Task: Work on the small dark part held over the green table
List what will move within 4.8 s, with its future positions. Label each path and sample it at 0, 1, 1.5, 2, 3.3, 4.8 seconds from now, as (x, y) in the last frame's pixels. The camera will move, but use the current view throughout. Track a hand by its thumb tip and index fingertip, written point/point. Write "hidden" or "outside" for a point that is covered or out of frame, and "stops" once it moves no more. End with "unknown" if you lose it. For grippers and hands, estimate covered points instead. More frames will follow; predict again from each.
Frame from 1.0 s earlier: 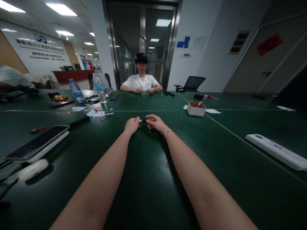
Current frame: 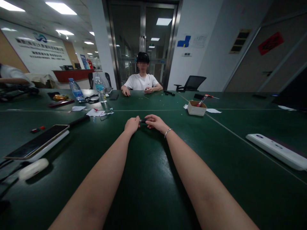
left hand: (139, 116)/(140, 126) (141, 118)/(141, 121) (141, 119)/(142, 119) stops

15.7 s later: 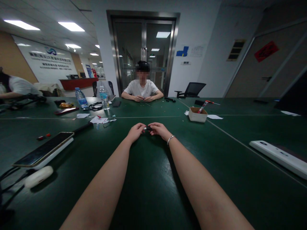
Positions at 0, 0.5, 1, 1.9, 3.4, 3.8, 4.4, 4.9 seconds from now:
left hand: (145, 127)/(146, 127) (145, 128)/(146, 127) (145, 127)/(146, 127) (145, 128)/(144, 127) (144, 124)/(143, 132) (143, 124)/(142, 133) (145, 126)/(144, 130) (145, 126)/(145, 127)

